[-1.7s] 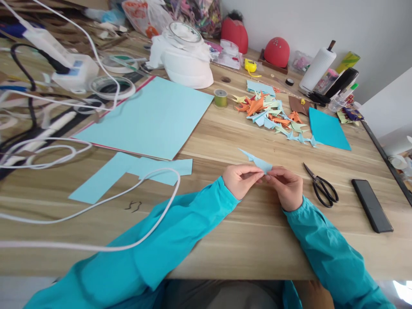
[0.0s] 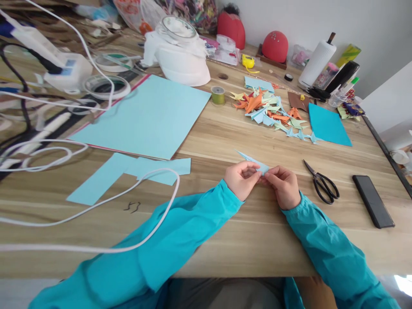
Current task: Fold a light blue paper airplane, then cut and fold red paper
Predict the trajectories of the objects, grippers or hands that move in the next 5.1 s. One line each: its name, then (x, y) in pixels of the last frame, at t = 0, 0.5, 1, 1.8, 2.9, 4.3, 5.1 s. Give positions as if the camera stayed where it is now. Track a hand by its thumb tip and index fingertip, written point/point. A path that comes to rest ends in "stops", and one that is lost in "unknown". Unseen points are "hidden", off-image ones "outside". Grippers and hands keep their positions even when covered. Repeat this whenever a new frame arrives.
right hand: (264, 174)/(267, 177) (266, 174)/(268, 176) (266, 174)/(270, 172) (265, 174)/(270, 172) (262, 177)/(269, 174) (268, 173)/(271, 169) (266, 176)/(268, 168)

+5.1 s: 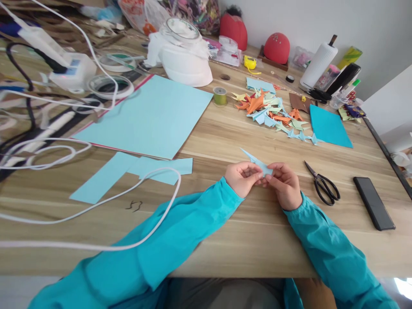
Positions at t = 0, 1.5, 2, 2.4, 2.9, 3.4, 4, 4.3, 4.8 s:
light blue paper airplane: (259, 164) (265, 162) (264, 160) (262, 161) (260, 165) (259, 167) (265, 172) (270, 169) (272, 169)
left hand: (268, 174)/(263, 173) (258, 159)/(254, 153) (256, 157)/(251, 155) (256, 158)/(251, 155) (257, 159)/(253, 156) (259, 162)/(254, 156) (267, 174)/(264, 170) (270, 179)/(271, 177) (267, 179)/(268, 165)
right hand: (267, 177)/(269, 169) (281, 166)/(278, 164) (285, 164)/(282, 158) (276, 169)/(277, 167) (272, 173)/(274, 178) (272, 174)/(269, 172) (268, 177)/(265, 174) (271, 177)/(269, 175) (280, 169)/(280, 166)

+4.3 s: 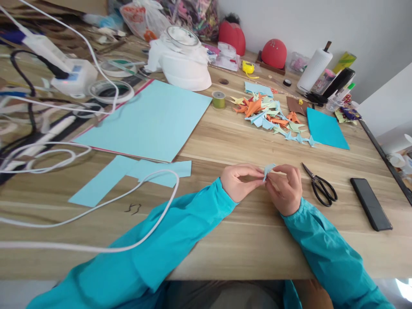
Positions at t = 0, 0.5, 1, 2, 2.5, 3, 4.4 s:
light blue paper airplane: (268, 171) (269, 171) (278, 192) (277, 191) (269, 186) (270, 185) (283, 172)
left hand: (267, 181)/(268, 179) (264, 181)/(265, 167) (270, 181)/(265, 179) (275, 187)/(265, 179) (277, 202)/(269, 187) (276, 196)/(266, 185) (263, 177)/(266, 173)
right hand: (269, 179)/(266, 177) (277, 171)/(278, 168) (286, 178)/(287, 179) (284, 175)/(283, 175) (281, 178)/(282, 174) (282, 176)/(283, 172) (274, 175)/(268, 173)

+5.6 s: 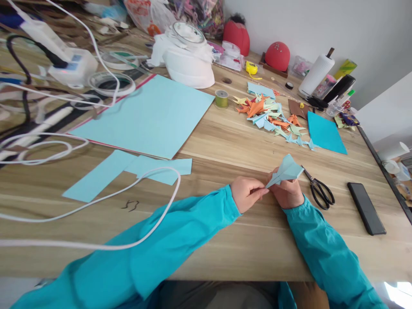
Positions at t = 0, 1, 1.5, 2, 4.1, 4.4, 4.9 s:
light blue paper airplane: (285, 172) (291, 174) (286, 183) (275, 179) (313, 126) hidden hidden
left hand: (269, 189)/(265, 199) (267, 190)/(263, 199) (274, 187)/(266, 183) (261, 177)/(255, 173) (240, 150)/(244, 148) stops
right hand: (277, 182)/(277, 176) (284, 184)/(283, 178) (275, 190)/(276, 183) (273, 184)/(272, 178) (306, 130)/(302, 138) (290, 137)/(289, 147) (279, 131)/(280, 135)

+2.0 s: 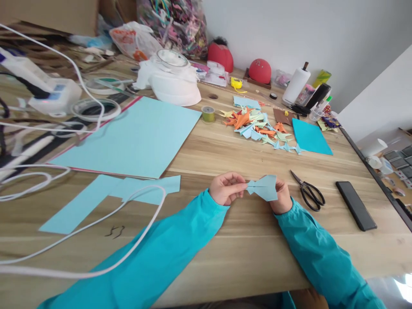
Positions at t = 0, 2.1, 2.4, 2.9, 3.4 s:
light blue paper airplane: (263, 187) (292, 133) hidden hidden hidden
left hand: (249, 186)/(243, 183) (229, 161)/(232, 159) stops
right hand: (261, 192)/(260, 186) (286, 137)/(285, 145) (275, 145)/(276, 154) (265, 139)/(267, 143) (272, 139)/(271, 145)

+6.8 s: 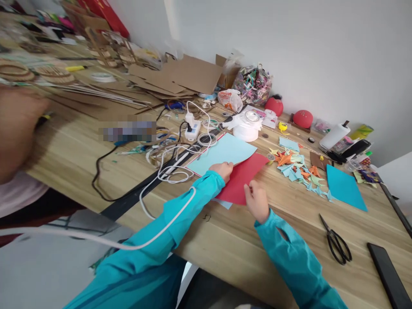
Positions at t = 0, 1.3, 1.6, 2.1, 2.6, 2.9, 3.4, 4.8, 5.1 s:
red paper sheet: (243, 179) (289, 220) (295, 247) (294, 226) (294, 218) (290, 216) (286, 221) stops
right hand: (246, 186)/(248, 192) (317, 250)/(319, 262) (326, 257)/(321, 251) (327, 258)/(327, 241) (316, 241)/(316, 236) (312, 239)/(318, 233) (312, 239)/(314, 235) (313, 241)/(313, 241) (312, 242)/(312, 240)

